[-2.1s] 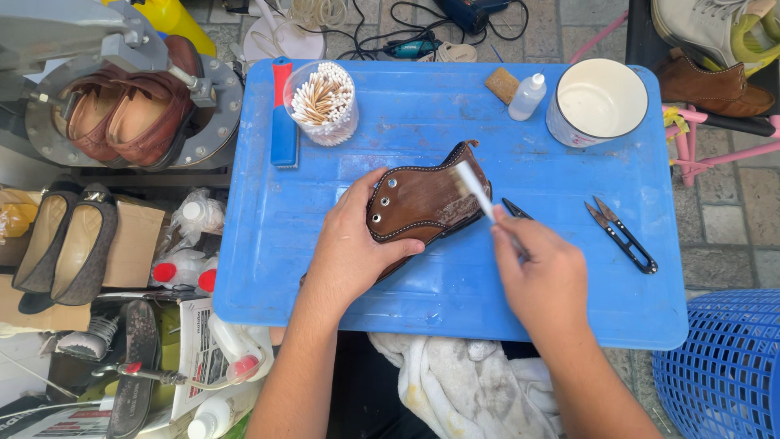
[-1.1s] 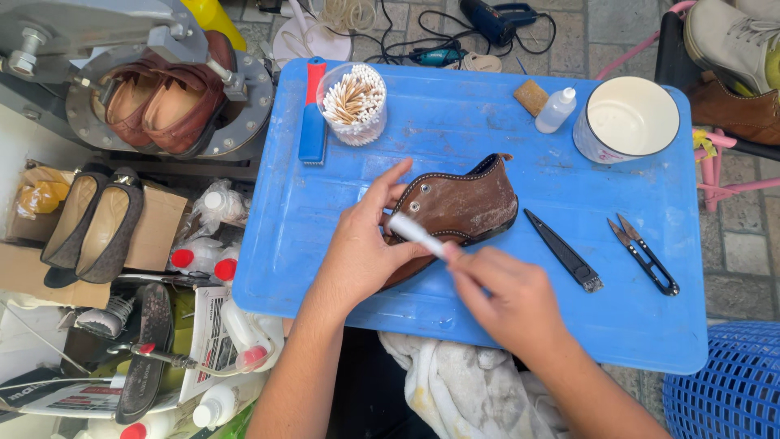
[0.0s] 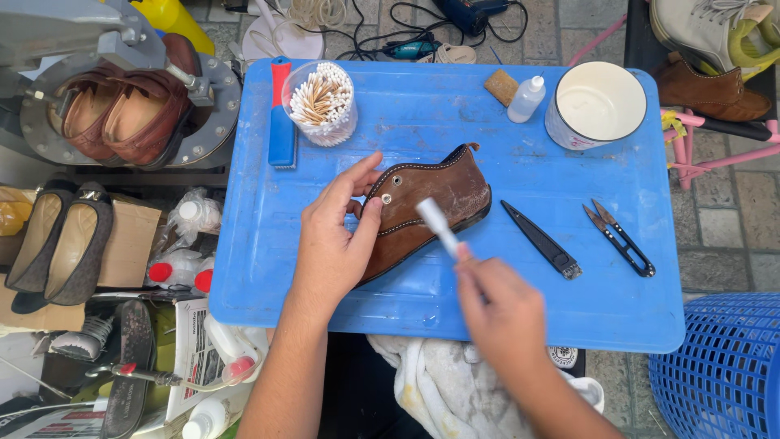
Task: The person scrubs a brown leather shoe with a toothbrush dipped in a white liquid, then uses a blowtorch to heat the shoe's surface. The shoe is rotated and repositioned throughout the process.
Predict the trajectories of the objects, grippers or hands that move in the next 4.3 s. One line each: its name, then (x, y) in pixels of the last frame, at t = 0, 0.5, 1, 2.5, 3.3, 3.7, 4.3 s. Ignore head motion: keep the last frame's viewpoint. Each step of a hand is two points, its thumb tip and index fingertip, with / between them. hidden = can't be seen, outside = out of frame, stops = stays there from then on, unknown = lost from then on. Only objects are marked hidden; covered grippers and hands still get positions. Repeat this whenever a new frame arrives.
white toothbrush: (461, 254) (476, 243) (473, 244) (419, 264) (424, 275) (434, 263) (514, 225)
left hand: (379, 199)/(375, 154) (374, 196)/(380, 163) (370, 190)/(376, 157) (324, 173)/(371, 167) (341, 167)/(371, 163) (347, 166)/(371, 161) (369, 179)/(374, 164)
right hand: (460, 269)/(459, 258) (477, 257)/(477, 247) (475, 256)/(477, 245) (429, 286)/(426, 276) (426, 288)/(424, 271) (434, 279)/(434, 264) (514, 239)/(518, 223)

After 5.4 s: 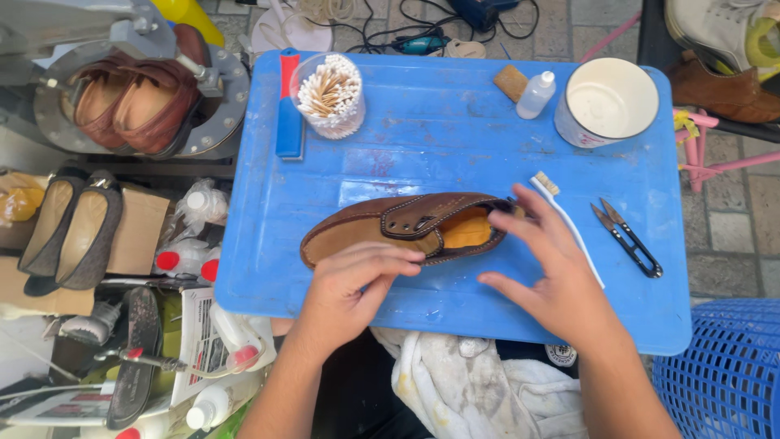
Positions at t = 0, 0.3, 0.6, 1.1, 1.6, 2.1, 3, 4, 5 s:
brown leather shoe: (408, 229) (407, 230) (411, 228) (440, 225) (333, 248) (406, 360) (375, 371) (386, 365) (386, 366)
white toothbrush: (570, 227) (570, 227) (570, 227) (570, 227) (570, 227) (579, 226) (649, 106) (469, 322) (466, 327)
left hand: (394, 271)/(413, 265) (324, 274)/(304, 234) (337, 276)/(291, 217) (359, 279)/(317, 212) (267, 227)/(269, 141) (419, 339)/(420, 266) (355, 350)/(395, 292) (380, 364)/(395, 290) (374, 365)/(395, 292)
right hand: (484, 281)/(495, 221) (472, 255)/(492, 224) (471, 256)/(508, 187) (520, 231)/(551, 179) (472, 342)/(465, 286) (572, 230)/(584, 214) (654, 117)/(662, 109) (476, 337)/(472, 321) (477, 349)/(467, 326)

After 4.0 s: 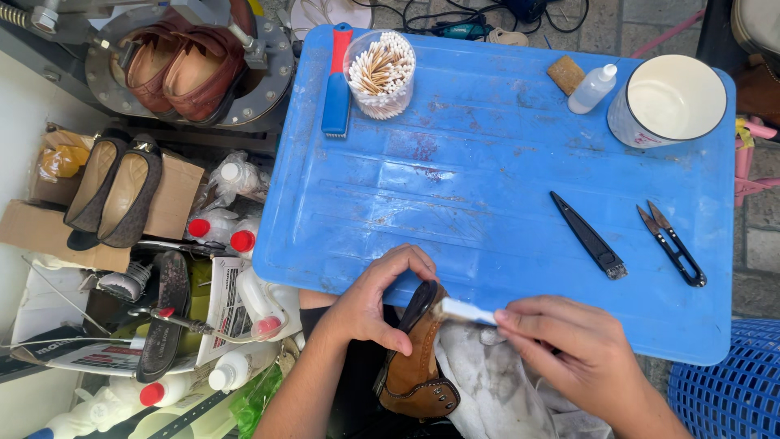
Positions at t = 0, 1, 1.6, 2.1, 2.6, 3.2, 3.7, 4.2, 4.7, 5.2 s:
brown leather shoe: (414, 356) (414, 357) (414, 358) (415, 361) (413, 359) (414, 358) (417, 359) (412, 360) (400, 312) (381, 294)
white toothbrush: (502, 321) (501, 327) (500, 309) (492, 314) (492, 314) (483, 351) (487, 337) (478, 352) (561, 266) (623, 229)
left hand: (410, 355)/(426, 282) (404, 355)/(426, 283) (402, 354)/(427, 283) (406, 352)/(427, 284) (403, 350)/(427, 284) (402, 355)/(426, 285) (406, 357)/(427, 287) (402, 343)/(431, 285) (378, 200)/(426, 194) (387, 217)/(376, 171)
right hand: (509, 337)/(506, 321) (511, 350)/(504, 326) (500, 323)/(498, 300) (493, 323)/(489, 297) (490, 326)/(489, 305) (495, 371)/(485, 340) (504, 363)/(492, 334) (488, 371)/(477, 346) (557, 277)/(560, 260) (629, 249)/(629, 236)

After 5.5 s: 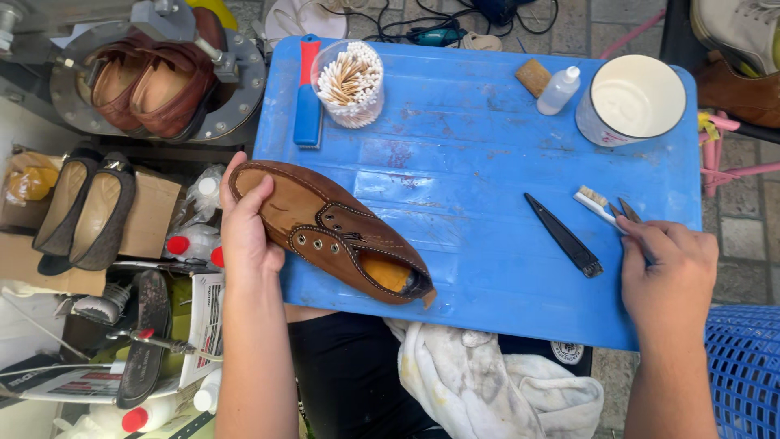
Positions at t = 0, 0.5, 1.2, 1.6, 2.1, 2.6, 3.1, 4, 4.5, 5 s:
brown leather shoe: (331, 232) (329, 239) (346, 214) (341, 221) (479, 173) (479, 144) (444, 151) (450, 147) (450, 147) (455, 156)
metal torch gun with long black nozzle and red trigger: (139, 335) (139, 335) (134, 322) (123, 324) (90, 319) (488, 292) (505, 293) (617, 330) (731, 302) (531, 338)
left hand: (269, 181)/(243, 153) (265, 195)/(228, 177) (166, 308)/(139, 338) (169, 314)/(170, 314) (179, 353)/(181, 346) (445, 351)/(430, 326) (461, 338)/(448, 319) (523, 371)/(527, 342) (429, 403)/(423, 358) (439, 176)/(407, 150)
right hand: (631, 239)/(624, 226) (416, 297)/(423, 234) (422, 261)/(421, 250) (417, 264)/(410, 255) (524, 257)/(536, 258) (515, 204)/(525, 212) (485, 237)/(497, 215) (535, 324)/(526, 300) (646, 315)/(620, 309) (508, 379)/(505, 386)

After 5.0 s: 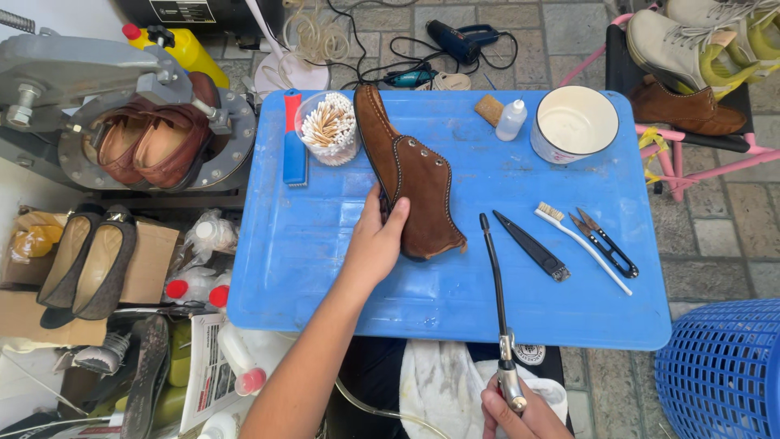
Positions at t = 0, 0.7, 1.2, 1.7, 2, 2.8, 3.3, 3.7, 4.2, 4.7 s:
brown leather shoe: (412, 179) (442, 147) (432, 127) (435, 125) (434, 127) (432, 128) stops
metal torch gun with long black nozzle and red trigger: (506, 345) (492, 334) (482, 328) (477, 323) (473, 323) (470, 317) (479, 315) (481, 316) (488, 312) (475, 305)
left hand: (405, 198)/(378, 178) (445, 163)/(407, 116) (423, 127)/(402, 96) (429, 130)/(404, 97) (429, 128)/(405, 97) (428, 129)/(405, 97) (419, 129)/(402, 96) (418, 129)/(400, 96) (417, 133)/(401, 99) (411, 140)/(397, 104)
right hand: (487, 386)/(486, 395) (477, 380)/(476, 397) (473, 370)/(477, 396) (467, 365)/(476, 393) (464, 364)/(475, 393) (460, 360)/(474, 389) (469, 356)/(484, 390) (472, 358)/(485, 392) (478, 354)/(489, 390) (464, 348)/(483, 386)

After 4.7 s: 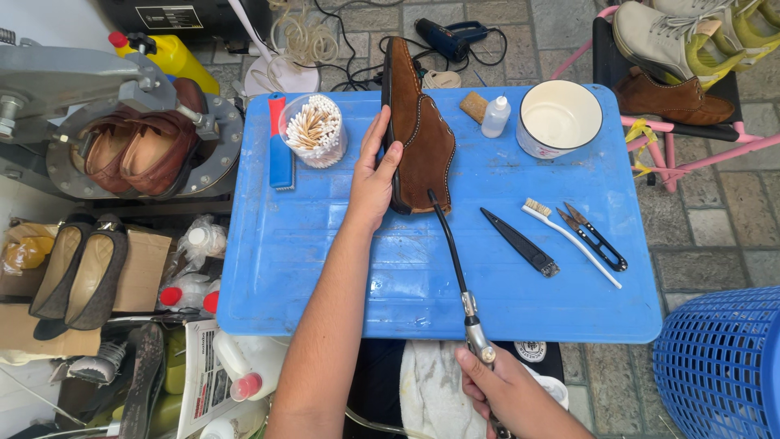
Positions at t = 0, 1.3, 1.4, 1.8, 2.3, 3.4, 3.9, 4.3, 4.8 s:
metal torch gun with long black nozzle and red trigger: (468, 305) (462, 292) (461, 291) (458, 292) (476, 279) (484, 258) (466, 266) (460, 240) (461, 224)
left hand: (401, 142)/(386, 107) (408, 148)/(392, 113) (408, 148)/(392, 113) (409, 148)/(395, 115) (408, 148)/(395, 116) (405, 147)/(403, 120) (405, 145)/(391, 113) stops
right hand: (458, 347)/(477, 385) (454, 335)/(475, 370) (453, 336)/(475, 369) (450, 336)/(471, 369) (466, 320)/(483, 355) (473, 292)/(484, 326) (458, 306)/(477, 337) (451, 279)/(472, 312) (450, 260)/(470, 292)

